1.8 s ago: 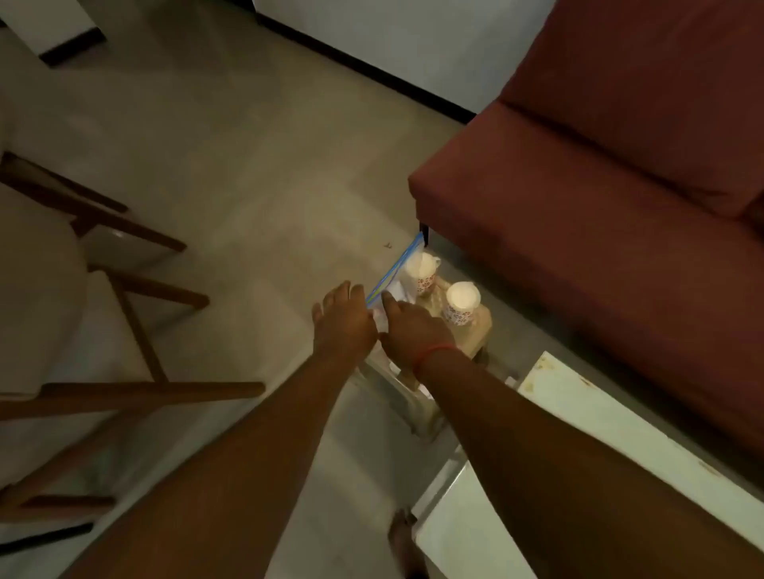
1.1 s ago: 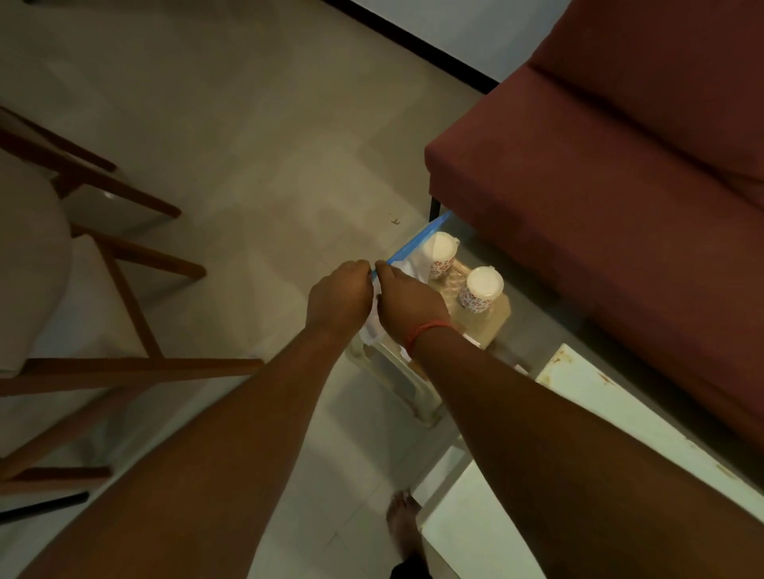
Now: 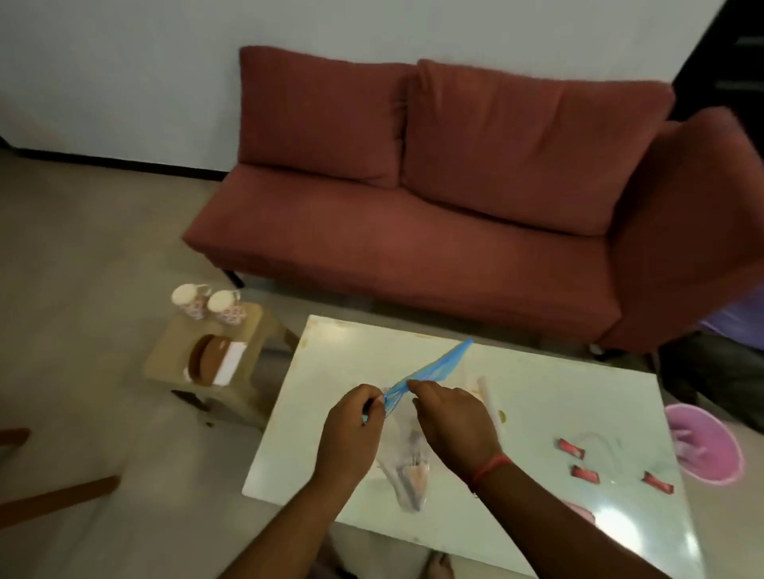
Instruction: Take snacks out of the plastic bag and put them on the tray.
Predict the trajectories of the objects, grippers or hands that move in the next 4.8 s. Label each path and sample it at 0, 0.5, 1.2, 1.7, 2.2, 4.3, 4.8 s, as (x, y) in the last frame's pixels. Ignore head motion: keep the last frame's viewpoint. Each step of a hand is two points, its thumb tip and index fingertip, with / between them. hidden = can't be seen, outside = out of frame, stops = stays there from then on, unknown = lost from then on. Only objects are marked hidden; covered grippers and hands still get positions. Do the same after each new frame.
clear zip bag with blue seal: (408, 432) (440, 436) (452, 444) (441, 459) (369, 422) (452, 470) (420, 481)
left hand: (383, 396)/(385, 404) (399, 391)/(401, 401) (417, 429)/(429, 431) (410, 442)/(423, 431) (358, 396)/(368, 398) (413, 458)/(419, 439) (374, 457)/(368, 438)
right hand: (417, 412)/(410, 386) (462, 491)/(465, 501) unknown

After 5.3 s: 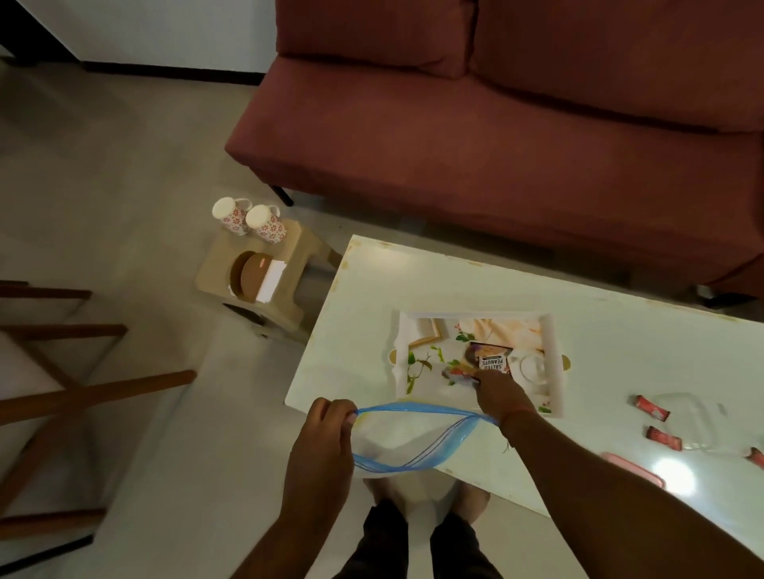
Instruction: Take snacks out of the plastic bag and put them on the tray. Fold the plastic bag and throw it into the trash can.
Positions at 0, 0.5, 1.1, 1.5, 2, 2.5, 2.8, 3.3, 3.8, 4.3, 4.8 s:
clear zip bag with blue seal: (412, 442) (425, 434) (391, 429) (339, 414) (384, 431) (435, 474) (448, 469) (441, 432) (447, 446) (434, 455) (438, 542)
yellow and red snack packet: (463, 375) (423, 363) stops
left hand: (347, 412)/(355, 413) (349, 378)/(358, 376) (277, 317)/(331, 317) (286, 387)/(307, 371) (299, 381)/(317, 403) (358, 395)/(362, 414) (348, 378)/(371, 405) (324, 348)/(351, 366) (334, 370)/(339, 351) (289, 357)/(275, 393) (356, 368)/(365, 452)
right hand: (477, 384)/(473, 378) (482, 457)/(468, 429) (464, 405)/(448, 397) (390, 391)/(423, 363) (477, 456)/(462, 464) (551, 457)/(559, 508) (566, 471)/(538, 457) (538, 435)/(557, 439) (577, 465)/(547, 392) (637, 460)/(627, 523) (418, 491)/(421, 441)

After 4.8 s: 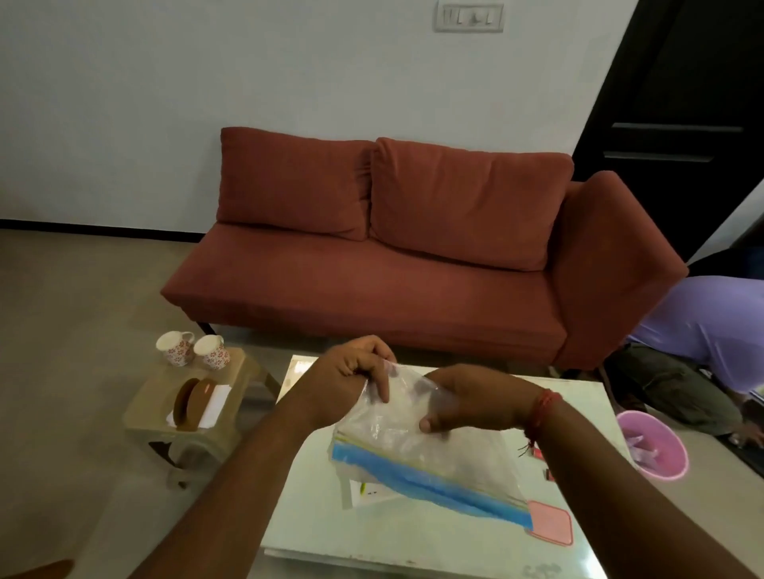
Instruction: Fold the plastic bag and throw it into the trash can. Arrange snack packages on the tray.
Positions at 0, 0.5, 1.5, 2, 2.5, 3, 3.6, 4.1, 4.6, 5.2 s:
clear zip bag with blue seal: (430, 448) (409, 391) (414, 426) (413, 430) (420, 422) (420, 417) (414, 427) (472, 457) (667, 432) (644, 439)
left hand: (371, 378)/(392, 396) (385, 361)/(391, 364) (372, 373)/(381, 373) (391, 393)/(382, 368) (399, 387)/(380, 351) (404, 417)/(402, 397) (385, 421)/(394, 404) (449, 443)/(459, 435) (562, 478)/(562, 484) (565, 534)/(580, 534)
right hand: (416, 425)/(410, 409) (418, 361)/(424, 357) (462, 393)/(437, 400) (449, 400)/(423, 412) (435, 408)/(429, 388) (443, 405)/(427, 395) (449, 423)/(434, 413) (508, 472)/(508, 462) (687, 443)/(696, 446) (649, 450)/(674, 450)

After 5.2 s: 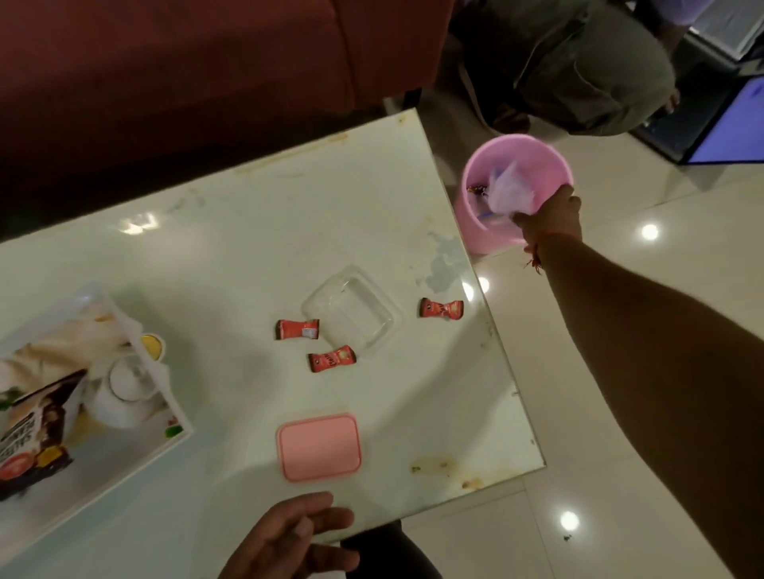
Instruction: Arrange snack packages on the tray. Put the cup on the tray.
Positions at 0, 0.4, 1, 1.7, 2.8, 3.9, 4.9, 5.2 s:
dark salted peanuts packet: (33, 432) (33, 432) (33, 432) (87, 342) (94, 314) stops
yellow and red snack packet: outside outside outside outside (36, 511) (166, 393) hidden hidden
left hand: (299, 537)/(330, 523) outside outside outside outside (20, 516)/(33, 507) outside outside
right hand: (511, 214)/(552, 195) (529, 262)/(549, 253) outside/(72, 501) (53, 333)/(57, 319) outside (146, 392)/(191, 370) outside outside

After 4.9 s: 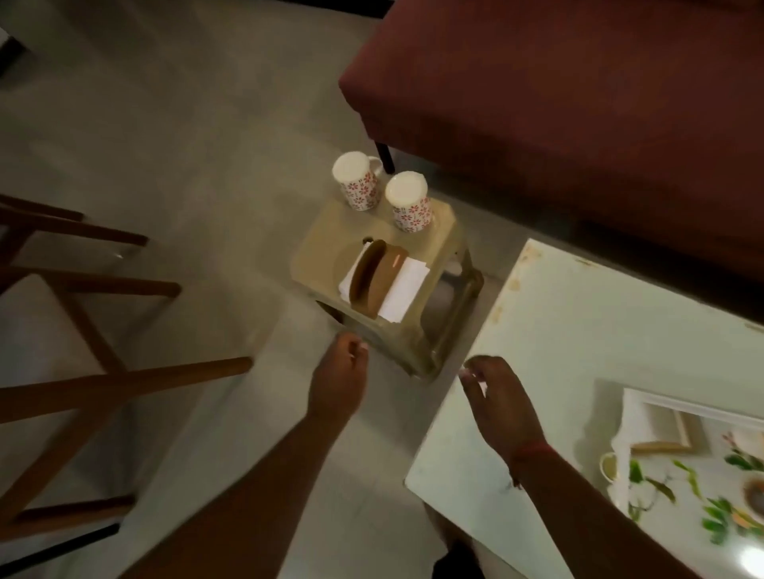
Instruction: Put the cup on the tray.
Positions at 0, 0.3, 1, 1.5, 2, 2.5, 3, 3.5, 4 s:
white mug with red flowers: (357, 180) (357, 180) (362, 180) (413, 171) (727, 367) outside outside outside outside
white mug with red flowers: (408, 201) (408, 201) (398, 196) (443, 215) (688, 481) outside outside outside outside
left hand: (363, 345)/(365, 347) (339, 274)/(337, 276) (369, 184)/(354, 144) (418, 194)/(423, 151) (701, 392)/outside outside outside outside (702, 460)/(706, 397)
right hand: (463, 373)/(464, 369) (402, 284)/(407, 278) (393, 209)/(391, 169) (425, 234)/(448, 188) (680, 506)/(752, 466) outside outside outside outside

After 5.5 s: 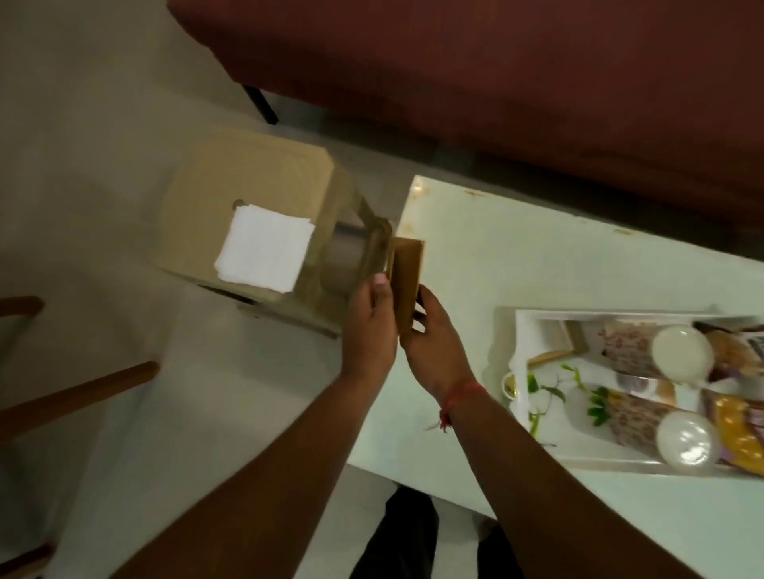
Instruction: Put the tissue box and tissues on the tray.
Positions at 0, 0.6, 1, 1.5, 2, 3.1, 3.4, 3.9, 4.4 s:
brown wooden tissue holder: (405, 282) (572, 386) (567, 383) stops
stack of white tissues: (264, 247) (264, 247) (264, 247) (264, 247) (272, 246) (574, 388) (607, 385) (588, 383) (586, 403)
left hand: (380, 274)/(400, 281) (576, 388)/(580, 392) (531, 386)/(533, 380) (259, 294)/(248, 290) (241, 257)/(219, 253) (581, 428)/(597, 381) (610, 433)/(612, 378) (591, 412)/(591, 396) (555, 411)/(564, 418)
right hand: (395, 313)/(391, 290) (580, 417)/(578, 404) (590, 432)/(618, 391) (354, 335)/(357, 312) (288, 258)/(305, 258) (585, 433)/(575, 384) (626, 436)/(610, 386) (591, 428)/(590, 401) (597, 444)/(589, 428)

